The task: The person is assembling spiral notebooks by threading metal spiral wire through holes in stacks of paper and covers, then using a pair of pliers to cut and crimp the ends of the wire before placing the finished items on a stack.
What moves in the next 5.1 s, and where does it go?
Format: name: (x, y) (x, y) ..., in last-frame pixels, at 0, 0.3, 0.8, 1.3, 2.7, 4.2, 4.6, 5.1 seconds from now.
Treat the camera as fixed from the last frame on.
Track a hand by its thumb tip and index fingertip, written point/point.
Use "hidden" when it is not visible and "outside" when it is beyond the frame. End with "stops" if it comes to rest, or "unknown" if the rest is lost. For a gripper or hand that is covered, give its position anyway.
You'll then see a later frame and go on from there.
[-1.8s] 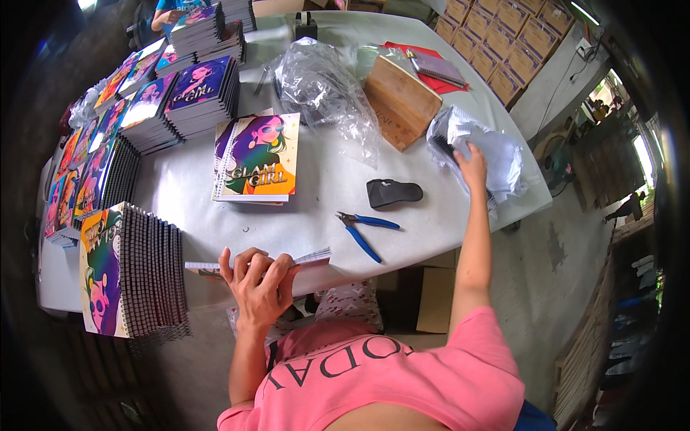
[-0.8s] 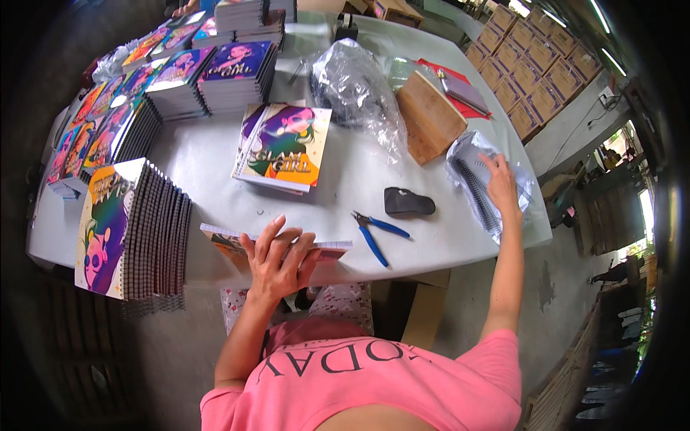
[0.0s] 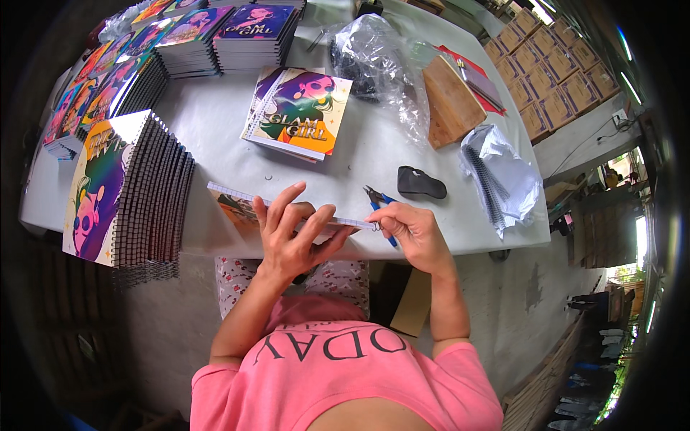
Glam Girl notebook: (289, 215) (289, 217) (288, 214) (284, 216) (285, 215) (278, 214) (282, 175) (283, 168)
blue-handled pliers: (379, 205) (379, 205) (379, 205) (379, 205) (379, 205) (379, 205) (377, 205) (272, 237)
black rubber pad: (422, 183) (422, 183) (417, 182) (359, 211) (342, 213) (432, 172) (438, 182) (438, 182)
black spiral wire: (382, 227) (395, 235) (395, 243) (385, 245) (373, 222) (300, 190) (298, 164) (296, 159)
left hand: (338, 224)/(331, 206) (342, 225)/(332, 206) (340, 231)/(330, 210) (349, 237)/(314, 231) (306, 216)/(262, 195) (234, 193)/(231, 191) (260, 204)/(247, 183) (256, 214)/(250, 190)
right hand: (380, 224)/(371, 219) (385, 221)/(381, 204) (434, 191)/(420, 172) (373, 219)/(362, 210) (332, 188)/(314, 183) (446, 185)/(442, 167) (382, 213)/(390, 193) (286, 252)/(272, 219)

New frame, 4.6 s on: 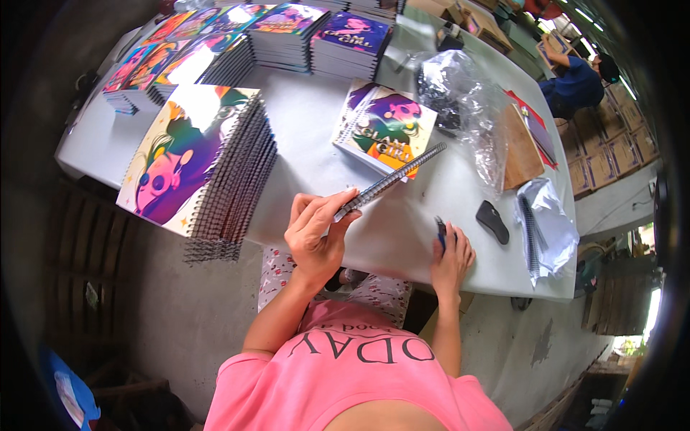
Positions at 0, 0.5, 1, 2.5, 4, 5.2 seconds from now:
Glam Girl notebook: (379, 189) (382, 182) (383, 195) (187, 150) (178, 152) (178, 152)
Glam Girl notebook: (389, 129) (389, 129) (389, 129) (389, 129) (377, 184) (359, 229)
blue-handled pliers: (442, 233) (387, 244) (377, 262) (463, 246) stops
black spiral wire: (389, 181) (389, 177) (390, 190) (229, 190) (214, 164) (214, 164)
left hand: (353, 210)/(350, 189) (346, 218)/(354, 196) (343, 220)/(338, 198) (105, 198)/(133, 173) (327, 210)/(317, 190) (403, 249)/(401, 243)
right hand: (441, 240)/(451, 223) (375, 260)/(373, 228) (383, 271)/(376, 245) (234, 96)/(263, 66) (426, 222)/(447, 187) (528, 209)/(531, 211)

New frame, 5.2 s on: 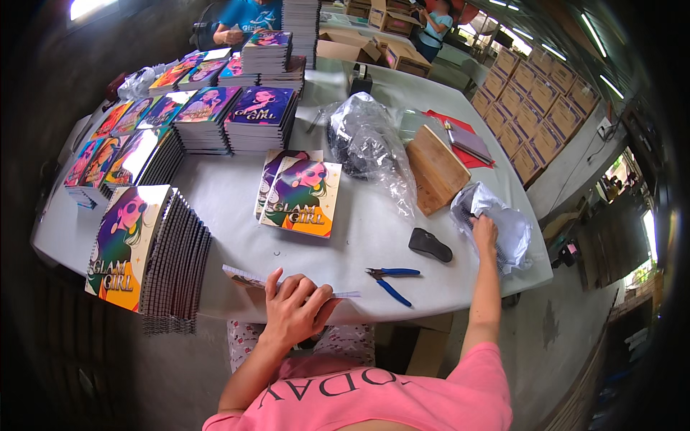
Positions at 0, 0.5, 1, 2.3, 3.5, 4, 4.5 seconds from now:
Glam Girl notebook: (289, 289) (290, 286) (294, 284) (288, 289) (284, 293) (268, 289) (274, 287)
black rubber pad: (430, 245) (430, 245) (430, 245) (430, 245) (398, 297) (349, 296) (323, 255)
black spiral wire: hidden hidden (475, 222) (378, 296) (376, 312) (378, 312) (336, 287)
left hand: (333, 298)/(327, 293) (337, 296)/(329, 290) (336, 293)/(333, 285) (344, 293)/(336, 274) (346, 306)/(309, 300) (346, 304)/(310, 264) (313, 287)/(276, 266)
right hand: (474, 219)/(479, 218) (486, 218)/(488, 212) (483, 214)/(477, 198) (379, 303)/(374, 291) (378, 302)/(374, 304) (357, 274)/(347, 273) (327, 264)/(314, 260)

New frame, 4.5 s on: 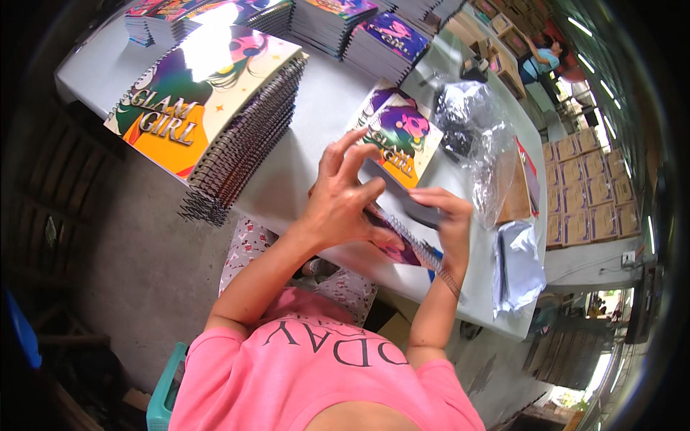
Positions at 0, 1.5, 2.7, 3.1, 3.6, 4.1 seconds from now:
Glam Girl notebook: (372, 221) (369, 234) (387, 187) (389, 198) (348, 129) (229, 86)
blue-handled pliers: (431, 274) (431, 274) (389, 260) (422, 258) hidden hidden
black rubber pad: (425, 212) (475, 232) (479, 250) stops
black spiral wire: (418, 248) (392, 227) (399, 184) (405, 167) (310, 65) (282, 101)
left hand: (391, 236)/(369, 197) (355, 185)/(342, 185) (350, 215)/(378, 200) (341, 175)/(285, 123) (83, 188)/(32, 137) (104, 128)/(124, 100)
right hand: (418, 221)/(413, 211) (474, 247)/(475, 229) (383, 262)/(378, 237) (413, 264)/(425, 248) (477, 112)/(472, 78) (146, 90)/(125, 79)

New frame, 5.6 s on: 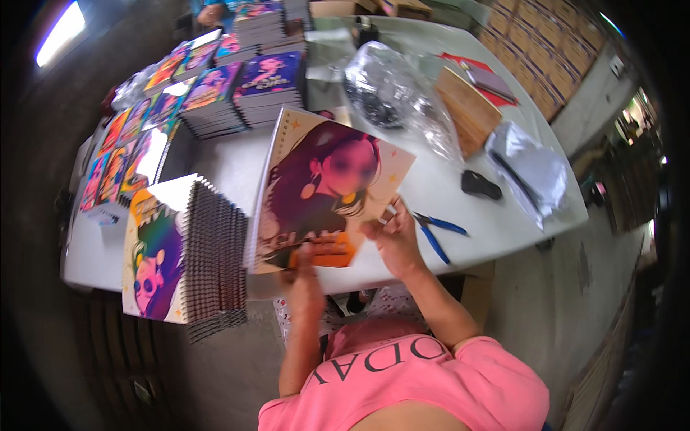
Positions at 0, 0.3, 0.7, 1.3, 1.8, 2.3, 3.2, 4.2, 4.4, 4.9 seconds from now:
Glam Girl notebook: (323, 194) (344, 254) (341, 278) (334, 259) (345, 250) (344, 238) (339, 240) (338, 236) (336, 238) (338, 249)
black spiral wire: hidden hidden hidden hidden hidden (514, 175) (434, 230) (428, 241) (420, 239) (436, 261)
left hand: (305, 245)/(295, 240) (314, 265)/(301, 250) (324, 274)/(298, 252) (381, 254)/(372, 234) (398, 252)/(380, 230) (388, 241)/(374, 233) (403, 246)/(375, 238) (382, 244)/(353, 211) (386, 244)/(358, 224) (395, 263)/(360, 249)
right hand: (362, 226)/(375, 201) (390, 257)/(393, 220) (381, 266)/(383, 251) (402, 267)/(397, 243) (512, 172)/(515, 166) (527, 175)/(521, 156) (429, 232)/(425, 222) (430, 239)/(416, 221) (431, 243)/(416, 230) (483, 195)/(477, 178)

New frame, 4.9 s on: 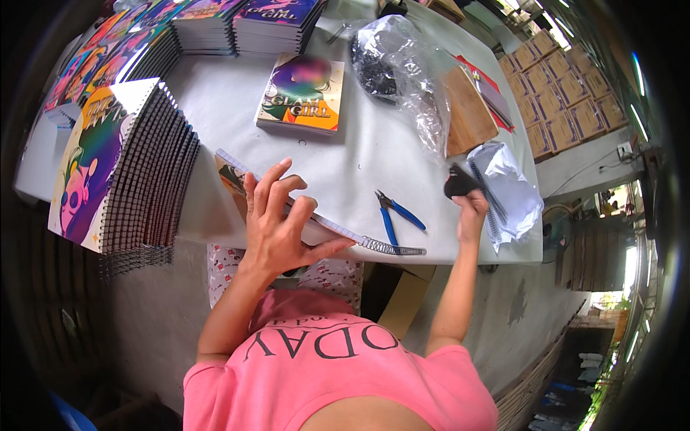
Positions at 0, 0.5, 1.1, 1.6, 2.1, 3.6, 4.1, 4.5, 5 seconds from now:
Glam Girl notebook: (286, 205) (276, 201) (283, 196) (293, 201) (290, 206) (277, 149) (283, 146) (268, 138) (263, 143)
blue-handled pliers: (394, 212) (394, 212) (394, 212) (394, 212) (394, 212) (388, 210) (284, 195) (316, 187) (307, 186)
black rubber pad: (460, 183) (367, 203) (341, 176) (383, 177) (354, 210) (436, 187) stops
black spiral wire: (390, 248) (367, 237) (377, 222) (351, 197) (315, 203) (287, 135) (291, 135) (273, 120) (271, 131)
left hand: (345, 236)/(310, 210) (344, 232)/(312, 197) (315, 204)/(278, 171) (315, 200)/(259, 148) (318, 209)/(236, 148) (261, 179)/(248, 153) (261, 180)/(251, 156) (241, 162)/(228, 148) (241, 174)/(225, 159)
right hand: (453, 196)/(452, 178) (362, 196)/(360, 192) (338, 180)/(336, 172) (358, 178)/(349, 167) (331, 203)/(320, 187) (380, 219)/(398, 198) (294, 223)/(290, 191) (316, 201)/(374, 178) (316, 206)/(327, 171)

